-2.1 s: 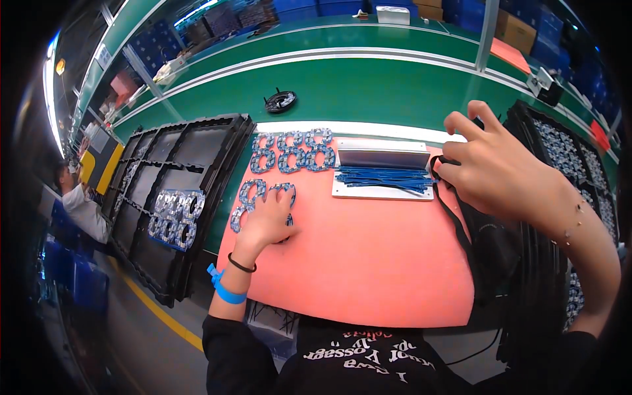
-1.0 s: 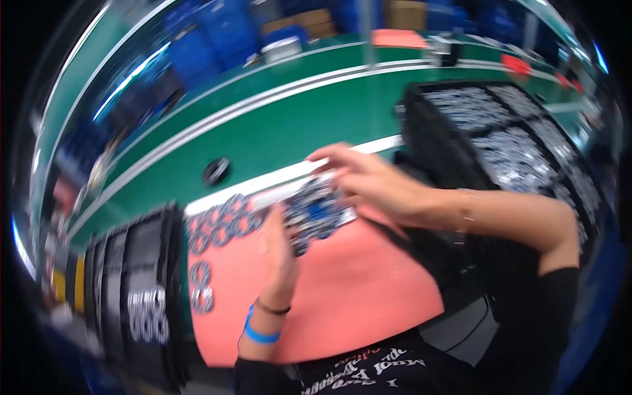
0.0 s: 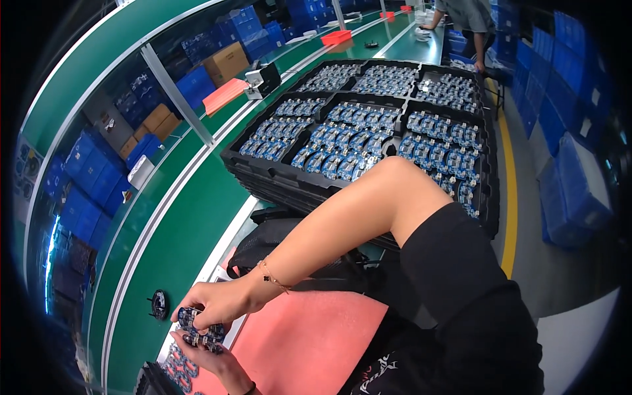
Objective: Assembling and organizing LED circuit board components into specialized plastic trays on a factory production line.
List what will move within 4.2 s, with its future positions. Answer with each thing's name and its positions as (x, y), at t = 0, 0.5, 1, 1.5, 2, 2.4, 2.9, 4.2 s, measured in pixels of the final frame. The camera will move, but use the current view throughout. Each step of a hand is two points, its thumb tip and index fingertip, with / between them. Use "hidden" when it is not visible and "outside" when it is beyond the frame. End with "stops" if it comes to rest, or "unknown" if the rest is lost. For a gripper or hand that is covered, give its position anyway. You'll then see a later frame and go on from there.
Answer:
bunch of blue ring circuit boards: (201, 330) (195, 333) (207, 338) (207, 355) (255, 355) (255, 357) (256, 348) (264, 351)
small blue ring circuit board piece: hidden hidden hidden hidden (244, 324) (237, 322) (226, 313) (241, 316)
left hand: (174, 336)/(176, 322) (171, 341)/(179, 330) (198, 331)/(205, 325) (191, 344)/(197, 337) (251, 332)/(253, 329) (246, 329)/(248, 326) (244, 324)/(249, 319) (249, 321)/(264, 325)
right hand: (201, 330)/(178, 324) (193, 322)/(176, 314) (201, 325)/(201, 315) (197, 345)/(209, 344) (265, 337)/(269, 320) (245, 336)/(254, 314) (232, 312)/(208, 296) (272, 321)/(268, 321)

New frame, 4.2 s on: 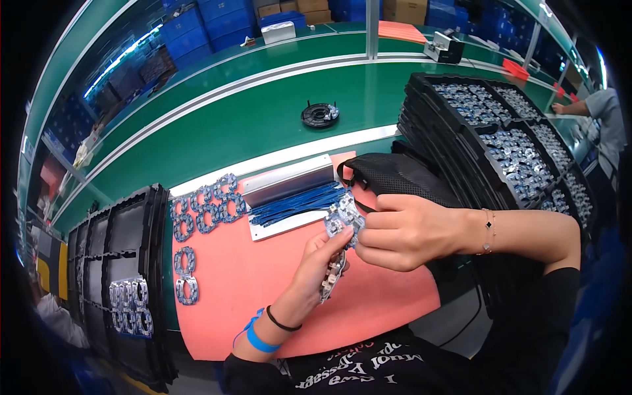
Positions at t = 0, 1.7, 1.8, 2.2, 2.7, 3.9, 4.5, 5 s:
bunch of blue ring circuit boards: (335, 267) (302, 281) (310, 278) (310, 280) (306, 282) (320, 277) (315, 280) (310, 282)
small blue ring circuit board piece: (345, 217) (585, 175) (581, 174) (575, 175) (576, 177) (577, 183) (574, 177) hidden
left hand: (345, 227)/(351, 241) (307, 266)/(315, 256) (329, 278)/(336, 263) (333, 279)/(324, 257) (314, 281)/(325, 264) (327, 257)/(340, 257) (322, 256)/(331, 253) (318, 260)/(331, 255)
right hand: (377, 245)/(378, 243) (590, 172)/(590, 173) (585, 171)/(585, 173) (577, 174)/(579, 175) (582, 173)/(581, 173) (584, 191)/(582, 190) (576, 180)/(571, 172) (593, 189)/(595, 177)

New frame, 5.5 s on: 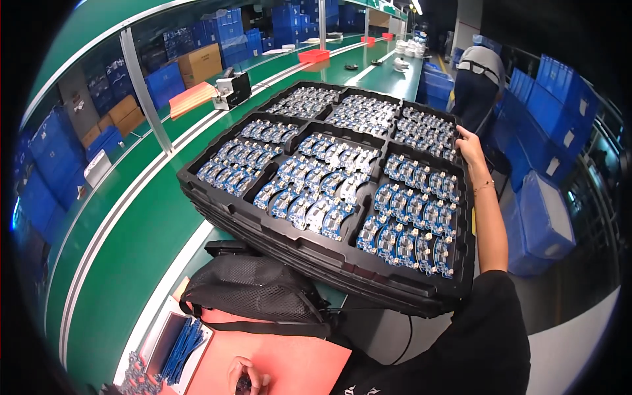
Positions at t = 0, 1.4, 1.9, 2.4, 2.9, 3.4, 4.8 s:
black tray full of circuit boards: (338, 156) (330, 189) (297, 352) (307, 316) (317, 307) (324, 274) (326, 258)
left hand: (236, 374)/(241, 363) (240, 367)/(247, 362) (234, 361)/(248, 360) (232, 359)/(246, 360) (233, 358)/(246, 359) (236, 360)/(250, 360) (245, 355)/(261, 350)
right hand: (455, 144)/(456, 125) (461, 309)/(457, 276) (477, 255)/(478, 248) (463, 280)/(465, 265) (461, 295)/(460, 265) (483, 274)/(480, 241) (454, 295)/(454, 269)

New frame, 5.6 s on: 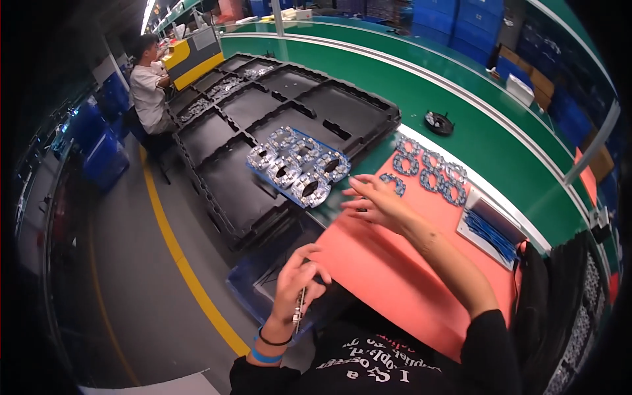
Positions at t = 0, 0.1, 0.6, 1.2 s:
bunch of blue ring circuit boards: (299, 306) (297, 299) (295, 283) (240, 335)
six-ring blue circuit board panel: (297, 166) (301, 166) (272, 209) (192, 275)
left hand: (312, 266)/(321, 245) (298, 258)/(302, 235) (270, 247)/(272, 234) (208, 313)/(202, 297)
right hand: (355, 183)/(354, 182) (339, 168)/(340, 175) (329, 188)/(320, 188) (324, 134)/(323, 144)

